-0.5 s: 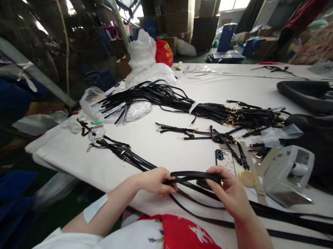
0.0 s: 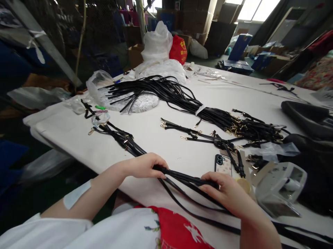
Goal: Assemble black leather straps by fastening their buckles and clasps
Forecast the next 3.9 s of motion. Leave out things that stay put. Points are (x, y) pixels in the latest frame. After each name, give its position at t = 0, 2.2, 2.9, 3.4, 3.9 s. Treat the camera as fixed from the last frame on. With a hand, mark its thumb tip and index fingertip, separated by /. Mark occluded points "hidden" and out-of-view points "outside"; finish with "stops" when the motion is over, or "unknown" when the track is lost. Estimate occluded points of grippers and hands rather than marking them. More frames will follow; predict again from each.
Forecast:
black leather strap with buckle and gold clasps: (185, 178) (161, 163) (180, 176) hidden hidden
left hand: (165, 179)/(169, 174) (125, 126)/(120, 127) (188, 149)/(189, 142) (186, 153)/(189, 145) (184, 150)/(188, 143)
right hand: (202, 186)/(201, 187) (187, 180)/(184, 180) (203, 178)/(199, 176) (220, 128)/(220, 128) (221, 127)/(220, 130)

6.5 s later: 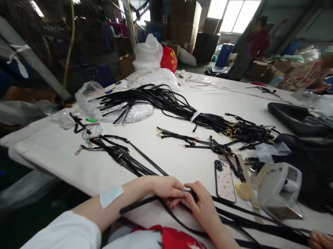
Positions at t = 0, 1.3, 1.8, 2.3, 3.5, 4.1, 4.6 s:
long black leather strap with gold clasp: (219, 201) (231, 206) (234, 207) (228, 206) (250, 212) (243, 207) (246, 206)
short black buckle strap with gold clasp: (197, 147) (164, 153) (153, 151) (158, 162) (167, 180) (182, 180) (184, 179)
left hand: (188, 199)/(178, 207) (153, 152)/(153, 151) (176, 160)/(176, 156) (179, 160)/(179, 164) (197, 191)/(196, 190) (195, 184)/(203, 183) (191, 184)/(202, 179)
right hand: (186, 192)/(185, 187) (180, 185)/(179, 193) (191, 176)/(184, 182) (195, 175)/(187, 178) (197, 187)/(194, 173) (213, 179)/(206, 180) (215, 177)/(205, 180)

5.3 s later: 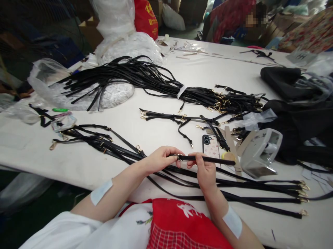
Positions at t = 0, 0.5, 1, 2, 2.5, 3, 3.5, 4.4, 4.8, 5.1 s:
long black leather strap with gold clasp: (226, 181) (226, 182) (229, 183) (237, 180) (235, 180) (236, 180) (237, 181) (239, 182) (238, 183) (238, 179)
short black buckle strap with gold clasp: (168, 158) (169, 157) (174, 158) (173, 159) (172, 156) (171, 157) (171, 160) (173, 161) stops
left hand: (180, 159)/(186, 157) (182, 156)/(184, 156) (182, 156)/(184, 150) (187, 163)/(187, 159) (186, 160)/(185, 154) (184, 162)/(186, 158) (183, 166)/(183, 162) (186, 166)/(188, 160) (187, 165)/(187, 160) (189, 166)/(189, 161)
right hand: (198, 154)/(190, 157) (196, 154)/(189, 156) (188, 159)/(184, 158) (193, 158)/(193, 166) (192, 158)/(188, 163) (194, 159)/(192, 164) (189, 162)/(189, 168) stops

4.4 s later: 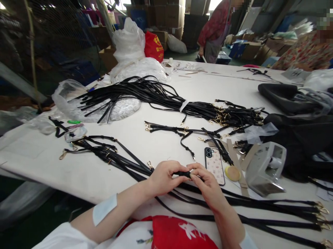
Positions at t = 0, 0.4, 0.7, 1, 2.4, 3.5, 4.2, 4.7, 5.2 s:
long black leather strap with gold clasp: (242, 198) (242, 199) (241, 195) (243, 196) (244, 206) (245, 208) (247, 206) (253, 208) (250, 205)
short black buckle strap with gold clasp: (175, 174) (175, 174) (177, 175) (175, 171) (182, 176) (168, 180) (174, 174) (177, 176) (181, 183)
left hand: (188, 179)/(190, 173) (189, 178)/(190, 173) (192, 180)/(191, 173) (190, 177)/(189, 171) (190, 181)/(180, 181) (170, 186)/(179, 170) (179, 183)/(180, 182) (188, 186)/(183, 182) (191, 191)/(186, 189)
right hand: (191, 175)/(189, 181) (193, 174)/(190, 180) (191, 174)/(189, 180) (195, 172)/(194, 176) (188, 180)/(183, 178) (204, 179)/(202, 171) (197, 173)/(195, 179) (196, 179)/(196, 190) (191, 183)/(195, 195)

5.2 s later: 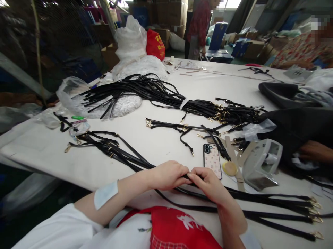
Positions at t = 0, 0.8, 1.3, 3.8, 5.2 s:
long black leather strap with gold clasp: (243, 195) (205, 185) (223, 187) hidden hidden
short black buckle strap with gold clasp: (180, 176) (159, 157) (129, 147) hidden hidden
long black leather strap with gold clasp: hidden hidden hidden (204, 180) (228, 182)
left hand: (189, 183)/(184, 181) (158, 152)/(150, 157) (128, 132)/(125, 127) (161, 175)/(153, 181) (186, 150)/(186, 149)
right hand: (189, 175)/(193, 186) (190, 182)/(188, 175) (187, 183)/(183, 179) (301, 174)/(298, 172) (169, 179)/(166, 185)

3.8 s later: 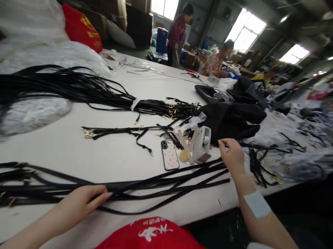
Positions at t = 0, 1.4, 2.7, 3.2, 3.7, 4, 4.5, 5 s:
long black leather strap with gold clasp: (164, 176) (182, 168) (174, 171) (179, 170) (182, 169) (182, 178) (184, 170) (183, 174)
short black buckle strap with gold clasp: (138, 141) (140, 144) (97, 173) (110, 166) (113, 165) (117, 167) (124, 177) (134, 175)
left hand: (116, 192)/(105, 205) (144, 153)/(144, 152) (111, 153)/(112, 164) (118, 159)/(127, 155) (117, 151)/(128, 157) (123, 156)/(130, 157) (143, 171)/(146, 171) (143, 173)/(152, 167)
right hand: (219, 145)/(218, 144) (127, 192)/(125, 199) (142, 166)/(136, 175) (142, 167)/(136, 176) (142, 167)/(136, 176) (142, 167)/(135, 176) (145, 168)/(140, 169) (166, 160)/(160, 161)

